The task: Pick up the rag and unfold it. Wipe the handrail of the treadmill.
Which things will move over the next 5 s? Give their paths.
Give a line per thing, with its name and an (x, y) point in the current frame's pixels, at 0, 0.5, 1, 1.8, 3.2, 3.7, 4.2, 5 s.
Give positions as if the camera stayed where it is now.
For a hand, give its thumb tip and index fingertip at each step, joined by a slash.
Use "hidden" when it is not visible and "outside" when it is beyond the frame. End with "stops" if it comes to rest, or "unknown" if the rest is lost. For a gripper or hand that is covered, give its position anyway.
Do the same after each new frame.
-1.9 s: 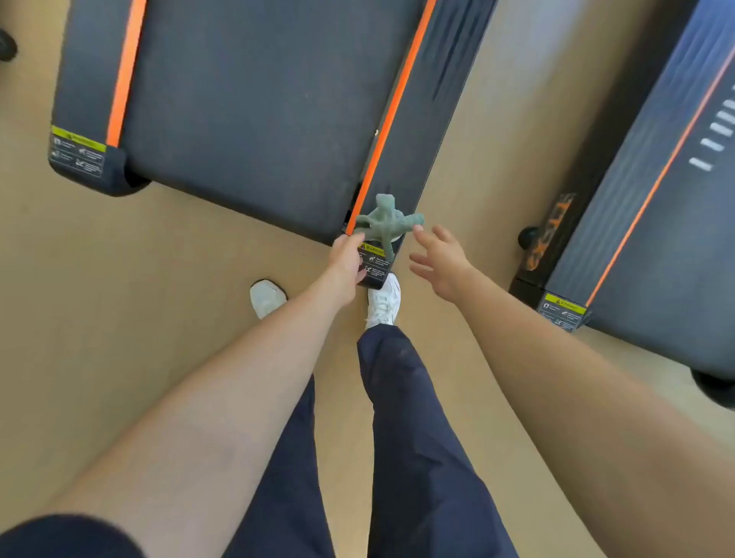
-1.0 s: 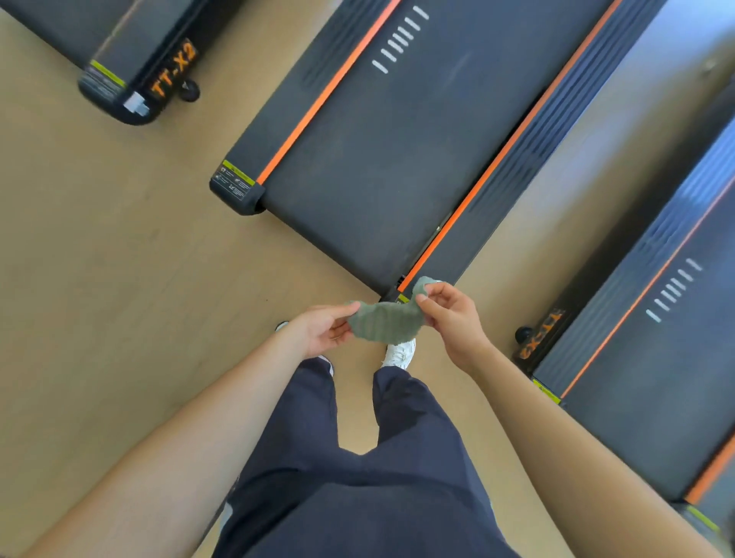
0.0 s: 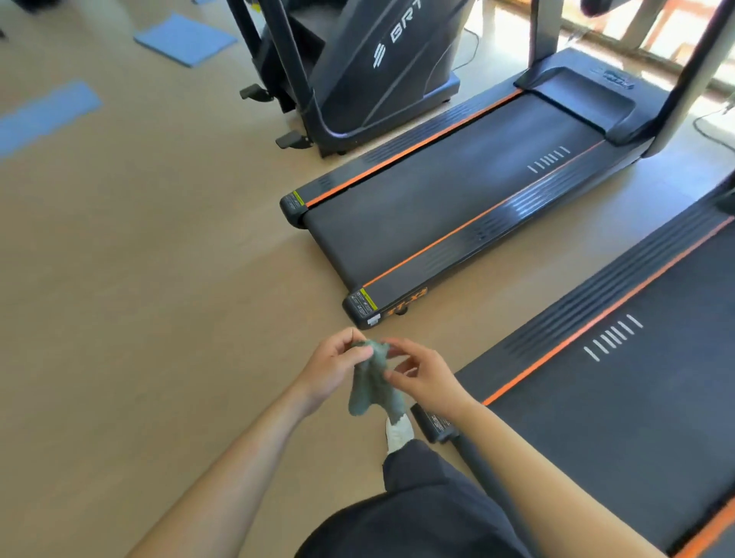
green rag: (374, 382) (348, 227) (359, 100) outside outside outside outside outside
left hand: (370, 352)/(365, 357) (340, 211)/(337, 213) (352, 83)/(352, 83) outside outside outside outside outside
right hand: (387, 375)/(381, 343) (375, 226)/(377, 225) (384, 102)/(380, 99) outside outside outside outside outside

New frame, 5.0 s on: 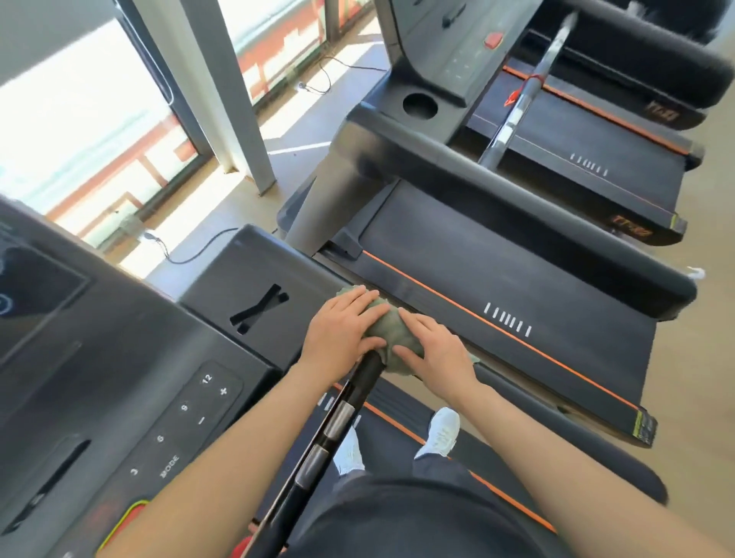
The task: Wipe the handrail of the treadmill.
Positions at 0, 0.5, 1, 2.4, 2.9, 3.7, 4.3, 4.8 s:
green rag: (390, 330) (315, 289) (258, 262) (519, 412) (631, 480) (659, 501) (634, 471) (571, 428)
left hand: (380, 348)/(382, 309) (312, 292)/(304, 257) (258, 274)/(236, 247) (509, 427)/(516, 385) (619, 489)/(630, 460) (683, 509)/(668, 485) (650, 481)/(626, 450) (574, 421)/(556, 409)
right hand: (395, 346)/(401, 309) (325, 303)/(321, 262) (269, 281)/(260, 244) (522, 439)/(542, 395) (627, 505)/(661, 471) (663, 509)/(653, 485) (655, 481)/(641, 464) (588, 431)/(571, 420)

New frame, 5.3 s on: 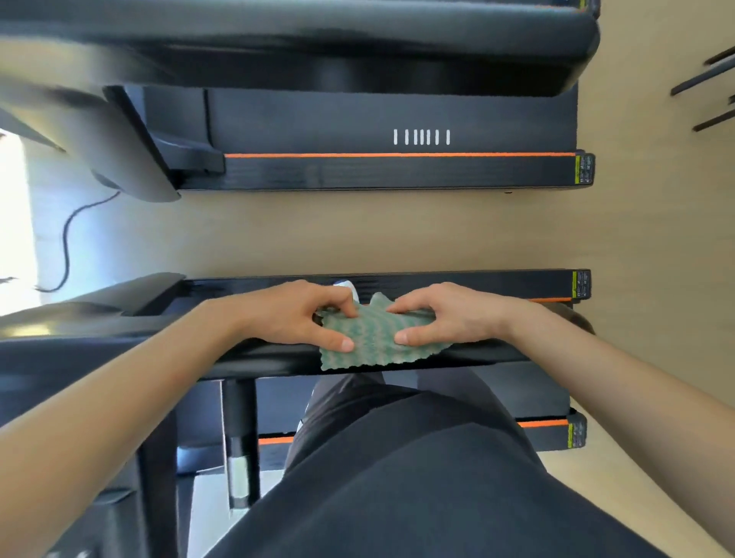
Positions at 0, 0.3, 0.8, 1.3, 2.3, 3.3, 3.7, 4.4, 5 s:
green rag: (377, 336) (299, 339) (168, 338) (191, 344) (504, 337) (559, 338) (478, 346) (329, 370) (275, 371)
left hand: (355, 345)/(355, 320) (269, 349)/(276, 322) (129, 354)/(146, 324) (160, 360)/(164, 328) (494, 351)/(463, 315) (550, 362)/(539, 348) (473, 384)/(459, 363) (356, 383)/(308, 378) (328, 373)/(287, 367)
right hand: (396, 337)/(385, 309) (317, 344)/(307, 314) (186, 338)/(182, 317) (211, 349)/(206, 320) (536, 345)/(503, 305) (592, 368)/(594, 337) (539, 356)/(518, 347) (383, 377)/(326, 375) (334, 389)/(279, 384)

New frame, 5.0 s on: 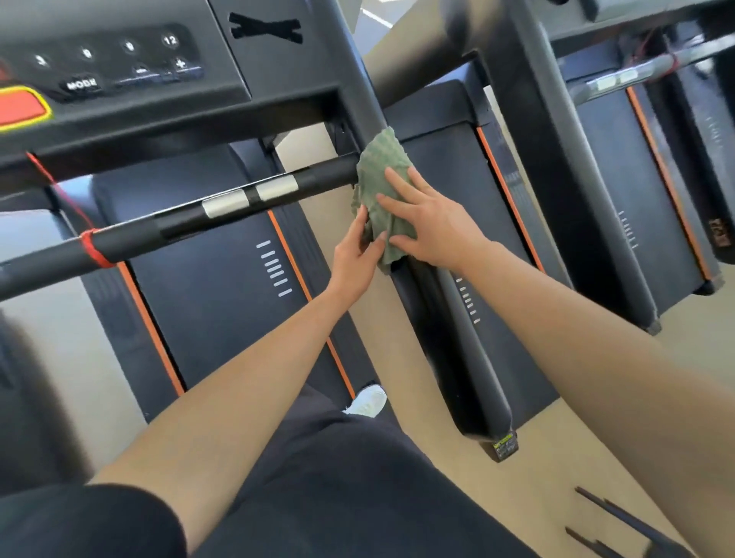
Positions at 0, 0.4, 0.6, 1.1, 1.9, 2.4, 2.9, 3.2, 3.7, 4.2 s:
green rag: (382, 190) (409, 245) (424, 277) (463, 362) (461, 360) (423, 263) (390, 192) (386, 161) (353, 94) (293, 3)
left hand: (383, 236)/(365, 208) (407, 279)/(387, 256) (430, 316)/(402, 289) (459, 404)/(435, 374) (460, 375)/(435, 345) (429, 276)/(398, 247) (391, 208)/(373, 196) (371, 167)/(379, 139) (344, 85)/(349, 62) outside
right hand: (391, 237)/(381, 193) (425, 294)/(414, 246) (439, 327)/(428, 281) (478, 417)/(473, 374) (472, 407)/(476, 363) (432, 308)/(443, 260) (395, 231)/(411, 184) (381, 193)/(401, 145) (353, 117)/(379, 82) (300, 31)/outside

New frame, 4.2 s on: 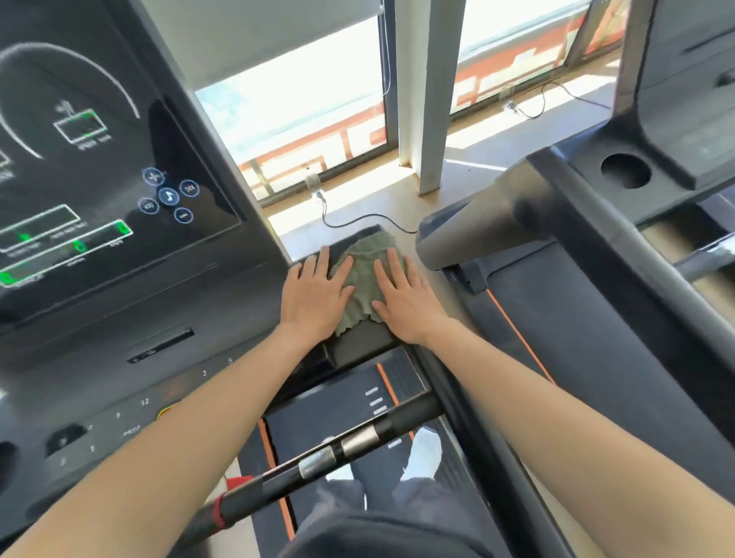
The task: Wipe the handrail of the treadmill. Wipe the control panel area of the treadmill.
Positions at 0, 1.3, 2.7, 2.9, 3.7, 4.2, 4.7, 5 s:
green rag: (365, 280) (392, 344) (409, 339) (432, 364) (436, 412) (415, 419) (399, 427) (338, 456)
left hand: (350, 283)/(345, 253) (382, 397)/(376, 357) (402, 370)/(400, 339) (423, 392)/(420, 374) (396, 421)/(395, 417) (423, 411)/(424, 398) (384, 435)/(394, 410) (321, 465)/(333, 441)
right hand: (372, 299)/(379, 258) (405, 393)/(404, 351) (437, 382)/(425, 347) (455, 414)/(449, 380) (440, 446)/(439, 452) (417, 432)/(435, 417) (390, 440)/(393, 433) (345, 459)/(341, 466)

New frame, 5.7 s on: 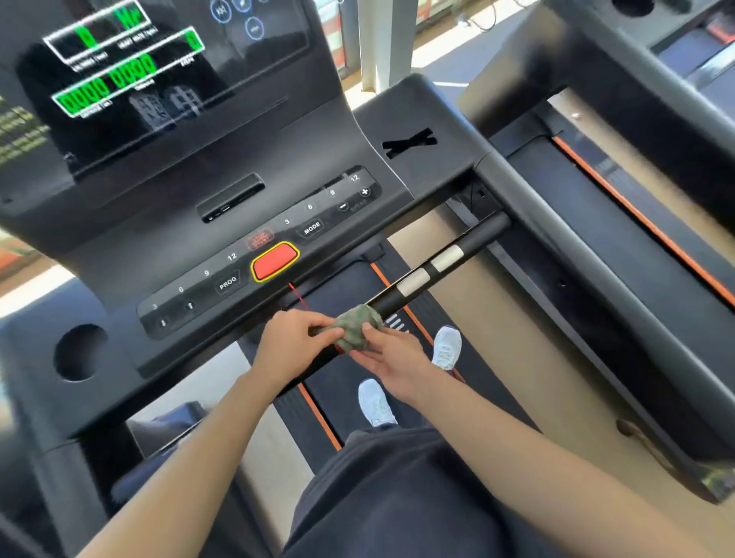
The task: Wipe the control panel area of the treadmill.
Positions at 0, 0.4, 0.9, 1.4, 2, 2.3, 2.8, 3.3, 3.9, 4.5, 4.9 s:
green rag: (357, 326) (404, 296) (460, 261) (457, 262) (377, 321) (351, 343) (298, 363) (311, 361) (314, 360) (281, 385) (218, 434)
left hand: (339, 330)/(338, 327) (392, 289)/(393, 290) (463, 241)/(461, 242) (479, 230)/(467, 238) (374, 311)/(374, 297) (343, 332)/(347, 328) (307, 386)/(303, 394) (308, 376)/(315, 380) (305, 372)/(310, 363) (270, 401)/(279, 400) (172, 465)/(185, 464)
right hand: (362, 328)/(355, 329) (408, 303)/(405, 300) (478, 252)/(475, 254) (483, 245)/(484, 244) (390, 316)/(386, 309) (364, 342)/(361, 338) (307, 345)/(287, 336) (310, 343)/(310, 340) (308, 353)/(296, 350) (266, 391)/(249, 387) (211, 428)/(179, 433)

